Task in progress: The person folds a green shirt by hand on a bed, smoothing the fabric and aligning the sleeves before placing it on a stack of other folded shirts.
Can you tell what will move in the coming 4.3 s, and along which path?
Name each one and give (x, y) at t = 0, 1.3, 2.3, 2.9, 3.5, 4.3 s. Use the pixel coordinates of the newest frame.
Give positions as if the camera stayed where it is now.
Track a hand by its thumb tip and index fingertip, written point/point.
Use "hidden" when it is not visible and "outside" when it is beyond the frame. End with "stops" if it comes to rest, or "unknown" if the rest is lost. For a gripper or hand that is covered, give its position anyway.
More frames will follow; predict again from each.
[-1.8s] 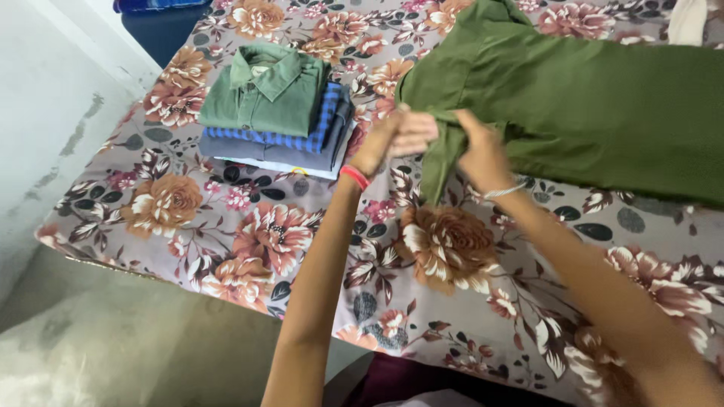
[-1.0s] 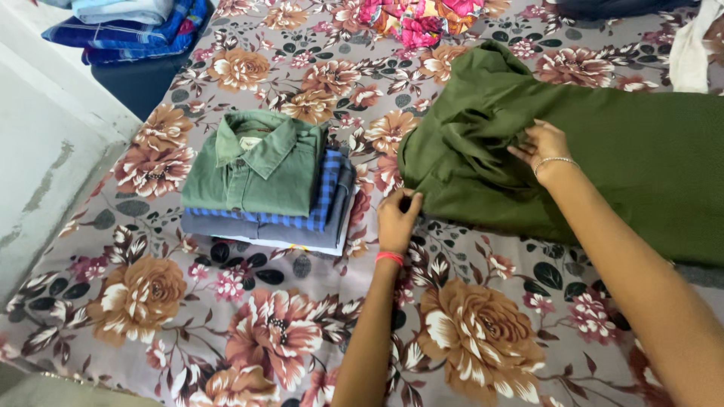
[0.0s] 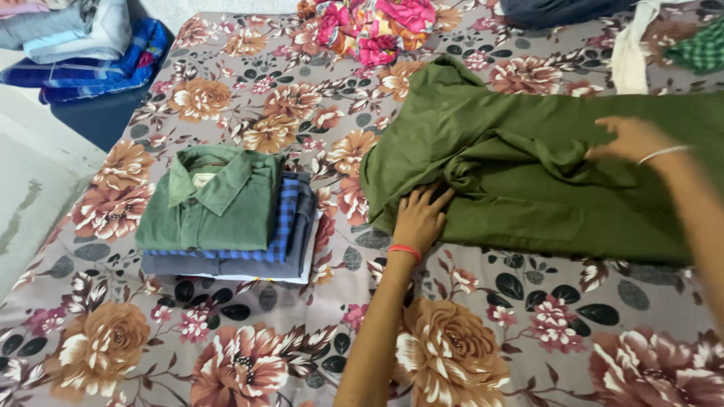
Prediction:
olive green shirt: (549, 175) (607, 180) (611, 181) (614, 180) (571, 175) (551, 169)
left hand: (443, 215)/(451, 189) (446, 220)/(441, 206) (458, 223)/(445, 208) (463, 219)/(474, 198) (453, 213)/(457, 195) (454, 205)/(459, 196)
right hand: (585, 156)/(595, 117) outside outside (604, 179)/(600, 173) (534, 158)/(542, 157) (480, 146)/(470, 156)

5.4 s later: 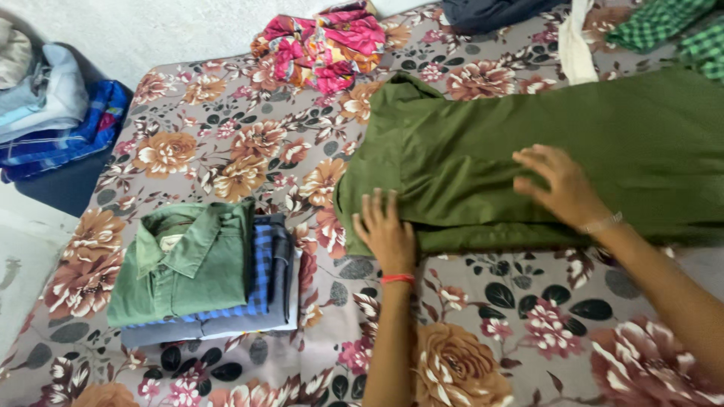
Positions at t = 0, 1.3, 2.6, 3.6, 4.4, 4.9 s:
olive green shirt: (532, 170) (586, 179) (592, 249) (596, 252) (594, 291) (582, 276)
left hand: (403, 222)/(392, 190) (393, 241)/(404, 218) (474, 224)/(465, 192) (465, 162)/(470, 152) (504, 273)/(512, 254) (552, 239)/(542, 206)
right hand: (519, 189)/(519, 159) outside (704, 219)/(706, 179) outside outside (720, 224)/outside

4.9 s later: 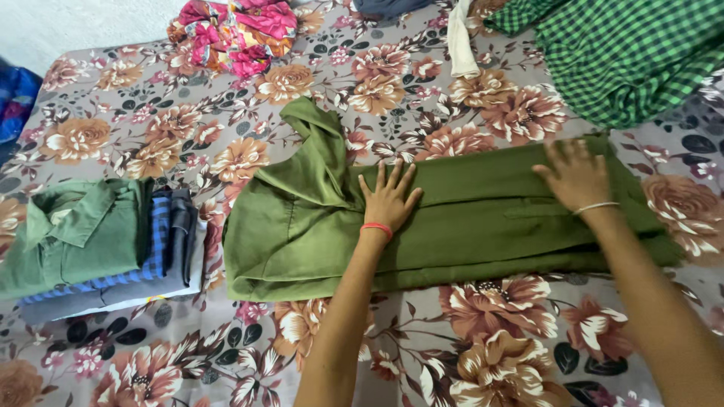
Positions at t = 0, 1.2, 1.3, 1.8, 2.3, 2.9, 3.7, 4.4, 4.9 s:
olive green shirt: (447, 220) (389, 222) (385, 223) (340, 243) (415, 229) (410, 235) (426, 231) (422, 224) (416, 223)
left hand: (419, 191)/(412, 165) (296, 239)/(286, 215) (294, 238)/(285, 215) (280, 241)/(278, 223) (287, 234)/(262, 216) (97, 220)/(133, 197) (300, 216)/(316, 189) (284, 225)/(279, 216) (284, 225)/(282, 224)
right hand: (537, 169)/(552, 139) (307, 129)/(321, 92) (308, 126)/(320, 106) (314, 172)/(299, 190) (320, 231)/(318, 213) (338, 239)/(329, 232) (433, 162)/(428, 150) (517, 190)/(526, 166) (540, 158)/(544, 150)

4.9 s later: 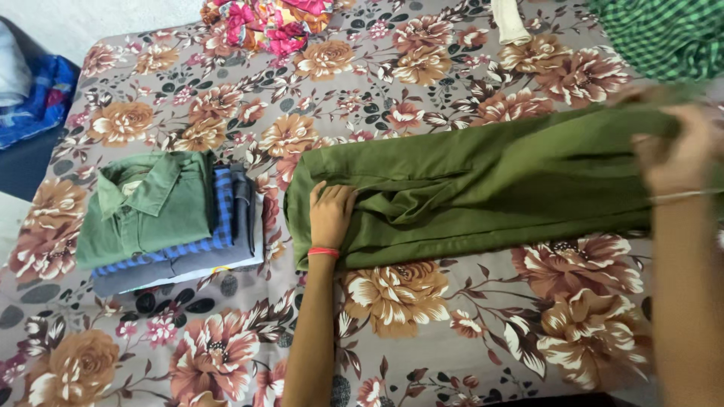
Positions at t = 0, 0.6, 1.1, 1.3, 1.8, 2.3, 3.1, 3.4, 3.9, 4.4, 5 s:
olive green shirt: (486, 187) (496, 186) (510, 186) (499, 184) (507, 185) (494, 188) (483, 188) (483, 185) (546, 170) (615, 157) (635, 154)
left hand: (355, 192)/(353, 191) (358, 194)/(354, 195) (352, 189)/(345, 188) (356, 179)/(347, 181) (359, 158)/(349, 147) (369, 178)/(329, 181) (309, 198)/(265, 197) (324, 184)/(318, 172) (495, 91)/(480, 72) (561, 145)/(542, 117) (580, 174)/(560, 139)
right hand: (615, 115)/(616, 108) (627, 170)/(637, 140) (671, 133)/(667, 124) (681, 136)/(669, 134) (655, 145)/(659, 142) (425, 221)/(430, 211) (368, 197)/(368, 167) (367, 202)/(365, 171) (507, 125)/(488, 120) (709, 121)/(682, 110) outside

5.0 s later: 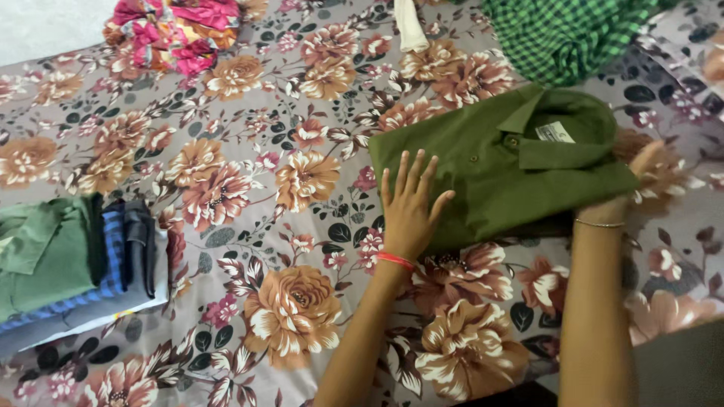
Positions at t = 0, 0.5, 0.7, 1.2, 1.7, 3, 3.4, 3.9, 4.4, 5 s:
olive green shirt: (503, 167) (492, 173) (493, 180) (480, 203) (492, 191) (422, 131) (322, 82) (338, 189) (349, 172) (325, 189)
left hand: (448, 194)/(429, 160) (438, 268)/(438, 219) (408, 271)/(414, 241) (406, 276)/(417, 249) (424, 248)/(423, 234) (339, 77)/(345, 82) (250, 114)/(252, 118) (295, 248)/(283, 232) (286, 182)/(281, 182) (264, 188)/(268, 184)
right hand: (648, 137)/(634, 119) (608, 202)/(654, 150) (618, 201)/(667, 159) (558, 224)/(554, 212) (501, 206)/(490, 191) (529, 93)/(524, 91) (407, 47)/(403, 49) (416, 177)/(425, 169) (411, 137)/(418, 139) (375, 165)/(374, 157)

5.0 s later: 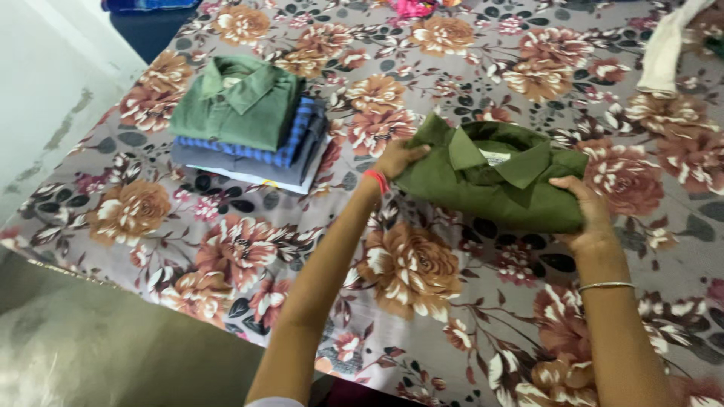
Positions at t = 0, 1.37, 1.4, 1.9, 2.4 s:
olive green shirt: (492, 179) (224, 88) (226, 89) (222, 90) (231, 106)
left hand: (425, 149)/(427, 147) (219, 60)/(194, 44) (219, 66)/(196, 48) (230, 68)/(208, 36) (409, 106)/(412, 67)
right hand: (558, 182)/(554, 174) (221, 92)/(239, 54) (221, 95)/(237, 56) (246, 104)/(248, 60) (422, 103)/(426, 61)

